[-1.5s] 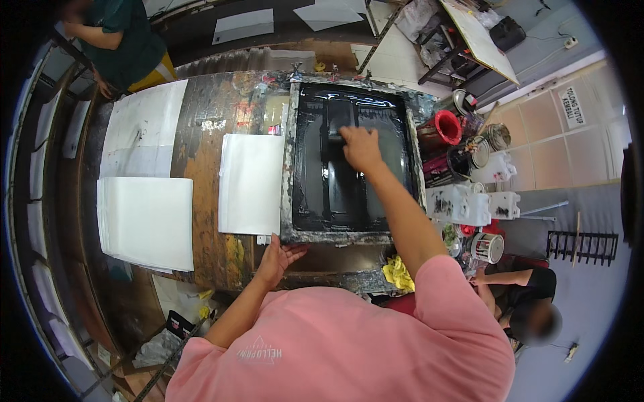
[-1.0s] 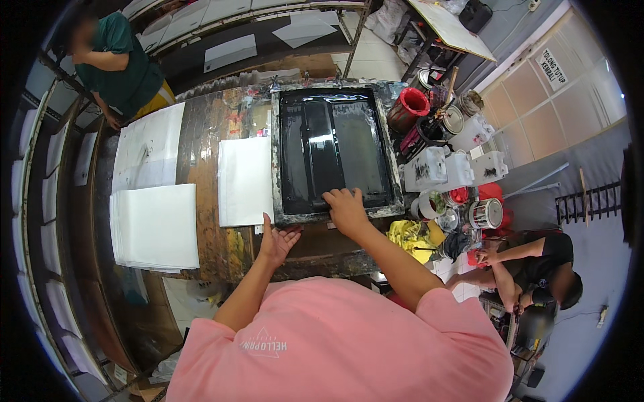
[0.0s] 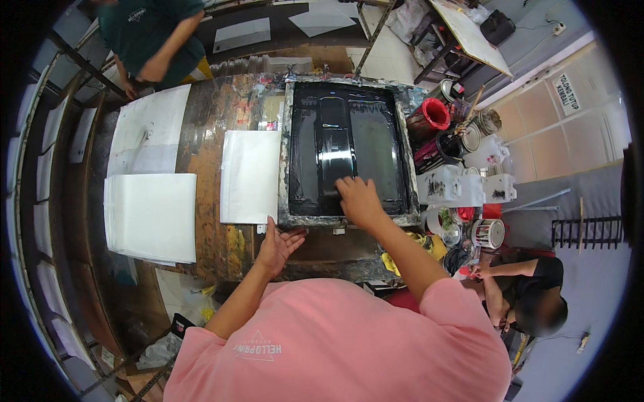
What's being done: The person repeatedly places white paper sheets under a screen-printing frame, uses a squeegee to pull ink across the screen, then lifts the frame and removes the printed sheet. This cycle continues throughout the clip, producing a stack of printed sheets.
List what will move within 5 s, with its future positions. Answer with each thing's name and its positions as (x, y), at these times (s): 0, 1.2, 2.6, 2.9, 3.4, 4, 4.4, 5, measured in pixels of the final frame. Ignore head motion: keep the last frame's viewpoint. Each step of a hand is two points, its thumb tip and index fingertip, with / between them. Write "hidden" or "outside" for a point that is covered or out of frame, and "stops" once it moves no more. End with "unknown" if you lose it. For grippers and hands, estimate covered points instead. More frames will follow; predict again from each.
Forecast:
ink-stained screen-printing frame: (347, 151) (365, 109) (360, 109) (359, 115) (360, 112) (345, 153) (345, 153) (355, 149)
small black squeegee: (344, 187) (360, 90) (358, 91) (361, 91) (361, 91) (340, 208) (331, 146) (345, 187)
translucent white sheet: (251, 176) (297, 177) (122, 78) stops
translucent white sheet: hidden hidden (291, 174) (291, 177) (291, 178) (250, 176) stops
left hand: (267, 216)/(290, 221) (279, 197)/(250, 180) (348, 206)/(338, 190) (326, 220)/(320, 198) (327, 221)/(317, 195) (265, 210)/(286, 226) (270, 216)/(296, 227) (248, 207)/(288, 209)
right hand: (341, 200)/(340, 185) (336, 94)/(364, 87) (334, 91)/(363, 81) (338, 94)/(365, 78) (338, 94)/(366, 76) (341, 219)/(335, 204) (334, 153)/(329, 142) (331, 203)/(348, 182)

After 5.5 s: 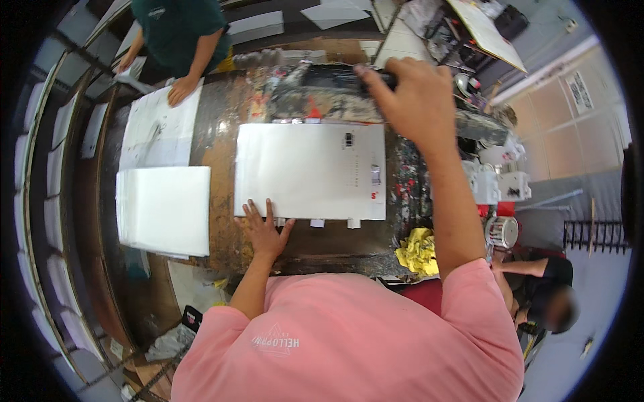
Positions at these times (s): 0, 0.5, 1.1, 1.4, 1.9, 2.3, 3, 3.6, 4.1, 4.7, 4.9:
ink-stained screen-printing frame: (382, 100) (378, 101) (381, 109) (376, 107) (365, 146) (358, 141) (358, 141) (379, 104) (377, 106) (382, 108) (385, 103)
small black squeegee: (383, 77) (377, 83) (376, 82) (381, 82) (356, 181) (351, 196) (358, 191) (385, 91) (373, 94) (376, 84) (373, 79)
translucent white sheet: (310, 171) (313, 175) (101, 93) stops
translucent white sheet: hidden hidden (326, 172) (310, 171) (264, 168) (264, 168) (264, 168) (306, 172) (310, 174) (152, 48) (152, 48)
left hand: (292, 222)/(266, 200) (296, 188)/(264, 170) (337, 214)/(337, 192) (340, 213)/(333, 190) (266, 205)/(301, 210) (280, 208)/(302, 220) (275, 207)/(305, 211) (296, 223)/(269, 200) (273, 182)/(249, 171) (342, 217)/(338, 196) (341, 206)/(331, 187)
right hand: (358, 75)/(391, 76) (353, 80)/(383, 77) (352, 84)/(384, 80) (352, 82)/(382, 72) (363, 189)/(358, 173) (355, 204)/(348, 194) (354, 200)/(359, 182) (362, 92)/(389, 85) (351, 94)/(381, 88) (352, 86)/(383, 74) (349, 80)/(382, 73)

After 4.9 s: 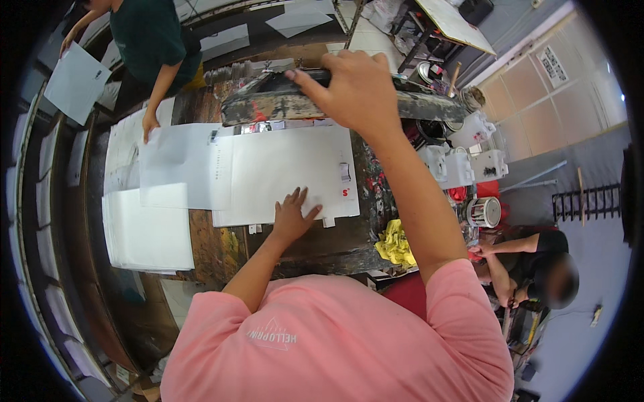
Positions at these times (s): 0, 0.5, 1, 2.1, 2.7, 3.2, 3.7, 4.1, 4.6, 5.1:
ink-stained screen-printing frame: (337, 98) (328, 138) (328, 145) (328, 145) (335, 141) (336, 101) (334, 93) (337, 107) (335, 100) (340, 107)
small black squeegee: (319, 76) (322, 170) (312, 108) (320, 158) (322, 186) (322, 83) (320, 77) (316, 86) (326, 72) (318, 85)
translucent white sheet: (287, 175) (236, 177) (236, 177) (236, 177) (236, 177) (282, 176) (277, 178) (238, 176) (140, 77) (140, 77)
left hand: (315, 207)/(304, 189) (242, 210)/(276, 214) (254, 217)/(280, 221) (260, 213)/(288, 223) (237, 206)/(270, 205) (271, 224)/(247, 201) (268, 205)/(242, 188) (203, 196)/(187, 185) (340, 204)/(329, 190) (323, 192)/(319, 184)
right hand: (294, 81)/(329, 70) (330, 178)/(322, 161) (316, 115)/(311, 102) (321, 165)/(315, 153) (312, 198)/(324, 175) (299, 84)/(333, 77) (298, 78)/(329, 71) (295, 90)/(328, 80) (296, 73)/(328, 62) (294, 87)/(328, 80)

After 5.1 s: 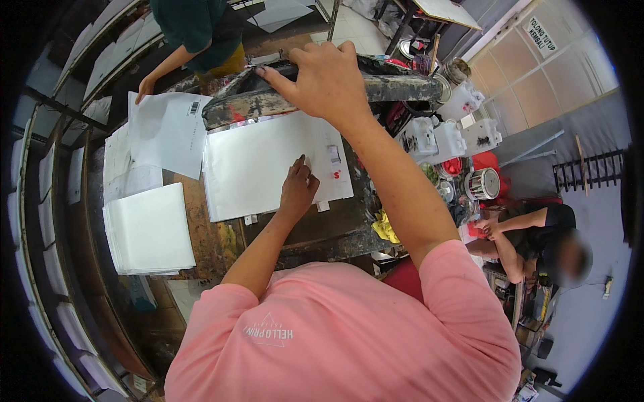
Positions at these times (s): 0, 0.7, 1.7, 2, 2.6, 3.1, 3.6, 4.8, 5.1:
ink-stained screen-printing frame: (317, 90) (309, 85) (314, 130) (314, 130) (308, 125) (306, 97) (312, 90) (314, 88) (313, 121)
small black squeegee: (288, 70) (290, 57) (320, 187) (308, 149) (314, 179) (296, 83) (291, 73) (290, 70) (307, 156)
translucent white sheet: (274, 166) (269, 169) (229, 175) (229, 175) (229, 175) (263, 171) (262, 166) (158, 50) (158, 50)
translucent white sheet: hidden hidden hidden hidden hidden hidden hidden (271, 167) (226, 175)
left hand: (314, 179)/(309, 172) (304, 201)/(296, 182) (244, 204)/(280, 208) (250, 208)/(282, 216) (239, 205)/(275, 205) (267, 217)/(240, 202) (258, 188)/(227, 178) (304, 197)/(295, 175) (217, 202)/(261, 189)
right hand: (263, 76)/(298, 64) (262, 62)/(296, 48) (323, 201)/(315, 186) (312, 160)/(303, 145) (310, 192)/(315, 169) (275, 89)/(302, 74) (265, 82)/(297, 67) (261, 83)/(294, 63) (307, 164)/(306, 143)

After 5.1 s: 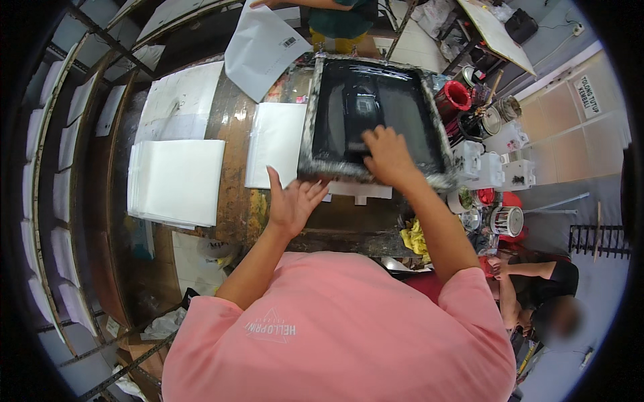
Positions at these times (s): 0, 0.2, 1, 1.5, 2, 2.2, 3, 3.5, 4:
ink-stained screen-printing frame: (374, 119) (369, 126) (369, 126) (388, 90) (383, 75) (387, 83) (384, 92) stops
small black squeegee: (364, 148) (361, 178) (363, 138) (378, 86) (385, 57) (385, 68) (381, 78) (383, 75) (375, 73)
translucent white sheet: (274, 146) (274, 146) (274, 146) (274, 146) (321, 152) (322, 151) (319, 151) (320, 150) (283, 126)
left hand: (266, 166)/(309, 167) (281, 178)/(315, 189) (291, 181)/(315, 195) (289, 149)/(303, 133) (305, 203)/(277, 178) (304, 201)/(273, 175) (289, 184)/(268, 170) (265, 176)/(261, 172) (224, 138)/(213, 135)
right hand: (362, 155)/(366, 136) (365, 187)/(359, 171) (365, 147)/(361, 135) (358, 88)/(386, 81) (363, 54)/(391, 54) (360, 64)/(389, 63) (362, 76)/(388, 74) (363, 72)/(388, 73) (357, 72)/(384, 72)

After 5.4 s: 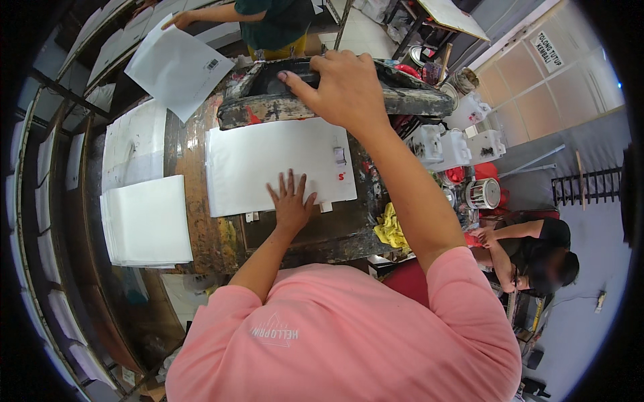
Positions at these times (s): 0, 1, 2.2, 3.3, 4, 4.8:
ink-stained screen-printing frame: (332, 95) (325, 112) (325, 127) (323, 133) (315, 87) (318, 91)
small black squeegee: (309, 77) (312, 124) (321, 163) (313, 124) (309, 78) (304, 76)
translucent white sheet: (280, 166) (236, 170) (236, 170) (236, 170) (277, 165) (245, 154)
left hand: (316, 195)/(305, 175) (220, 178)/(260, 159) (255, 204)/(284, 202) (258, 203)/(284, 212) (267, 198)/(243, 178) (213, 185)/(187, 179)
right hand: (286, 80)/(317, 68) (305, 138)/(321, 110) (327, 169)/(318, 156) (318, 134)/(311, 122) (285, 83)/(320, 73) (282, 81)/(314, 68)

